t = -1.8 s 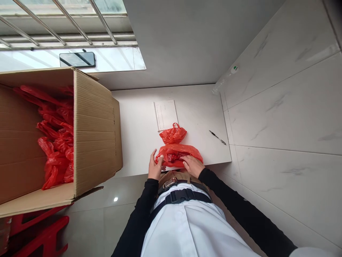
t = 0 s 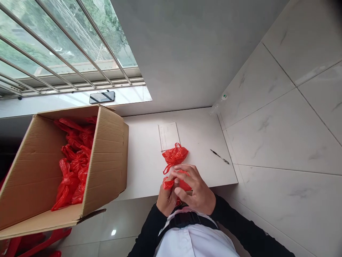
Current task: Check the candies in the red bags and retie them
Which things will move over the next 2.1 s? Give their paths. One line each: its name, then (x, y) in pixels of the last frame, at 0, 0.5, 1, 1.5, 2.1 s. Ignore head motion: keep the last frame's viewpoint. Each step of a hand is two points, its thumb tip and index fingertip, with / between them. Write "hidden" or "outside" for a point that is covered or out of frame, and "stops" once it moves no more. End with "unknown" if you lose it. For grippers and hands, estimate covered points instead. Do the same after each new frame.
red plastic candy bag: (181, 181) (181, 186) (174, 172) (176, 197) (176, 184)
left hand: (179, 182)/(183, 177) (176, 180)/(179, 176) (175, 179)/(177, 179) (174, 188)/(177, 181) (170, 189)/(173, 181)
right hand: (178, 189)/(171, 176) (178, 180)/(173, 172) (181, 187)/(179, 186) (176, 183)/(171, 180) (185, 178)/(186, 180)

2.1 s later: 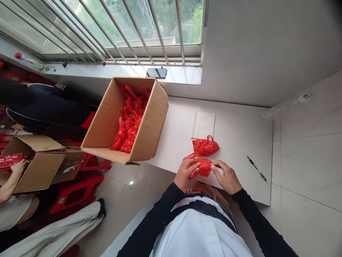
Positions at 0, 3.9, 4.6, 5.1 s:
red plastic candy bag: (202, 167) (86, 113) (105, 129) (126, 147)
left hand: (196, 169)/(200, 164) (103, 116)/(101, 119) (121, 131)/(121, 134) (144, 147)/(145, 145)

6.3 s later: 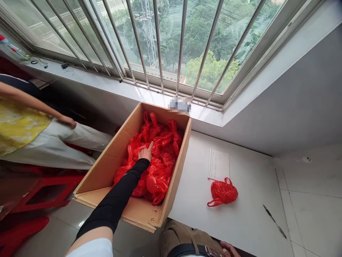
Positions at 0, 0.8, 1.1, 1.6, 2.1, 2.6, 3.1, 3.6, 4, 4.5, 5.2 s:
crumpled red plastic bag: hidden hidden hidden hidden hidden hidden hidden hidden hidden (157, 196) (170, 167)
left hand: (154, 153)/(151, 144) (169, 159)/(171, 153) (165, 152)/(162, 147) (160, 155)/(157, 144) (174, 161)/(173, 156) (145, 181)/(144, 178) (158, 184)/(158, 180) (160, 191)/(159, 186) (143, 183)/(141, 178) (163, 207)/(161, 206) (160, 161)/(166, 158)

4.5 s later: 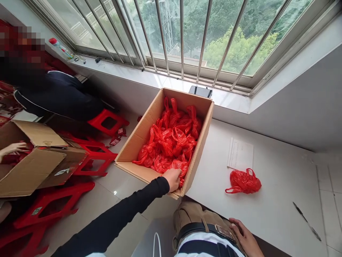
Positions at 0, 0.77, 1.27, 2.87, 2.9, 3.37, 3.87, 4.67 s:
crumpled red plastic bag: (176, 171) (193, 141) (223, 155) (222, 174) (216, 170) hidden hidden hidden
left hand: (182, 180)/(180, 179) (184, 133)/(189, 133) (151, 147)/(148, 142) (176, 151)/(174, 149) (175, 149)/(173, 149) unknown
right hand: (232, 224)/(229, 222) (196, 144)/(196, 139) (228, 162)/(227, 156) (229, 190)/(227, 180) (221, 184)/(219, 175) (178, 195)/(183, 170) (223, 190)/(222, 183) (235, 185)/(239, 180)

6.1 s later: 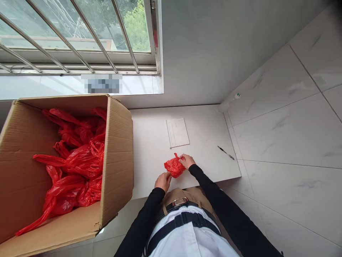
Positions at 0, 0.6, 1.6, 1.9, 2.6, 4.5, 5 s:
small red plastic candy bag: (175, 167) (177, 168) (178, 168) (179, 170) (180, 171) (177, 174) (178, 175)
left hand: (173, 176)/(171, 176) (172, 175)/(172, 180) (160, 167)/(161, 166) (175, 173)/(174, 166) (163, 172)/(164, 170) (161, 179)/(163, 179) (164, 182)/(161, 175)
right hand: (179, 158)/(180, 157) (187, 161)/(188, 156) (190, 164)/(191, 165) (189, 166)/(192, 172) (199, 166)/(196, 165) (167, 179)/(167, 172) unknown

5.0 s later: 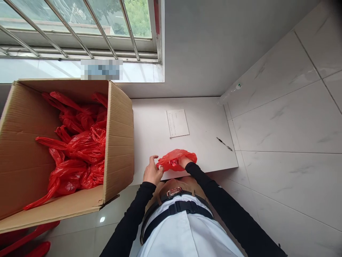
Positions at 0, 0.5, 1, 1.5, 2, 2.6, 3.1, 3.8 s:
small red plastic candy bag: (176, 160) (178, 159) (179, 161) (180, 162) (177, 166) (175, 168) (166, 181) (173, 160)
left hand: (163, 167)/(160, 160) (164, 160)/(166, 162) (169, 165)/(169, 164) (173, 166)/(169, 152) (179, 167)/(181, 165) (171, 159)/(177, 155) unknown

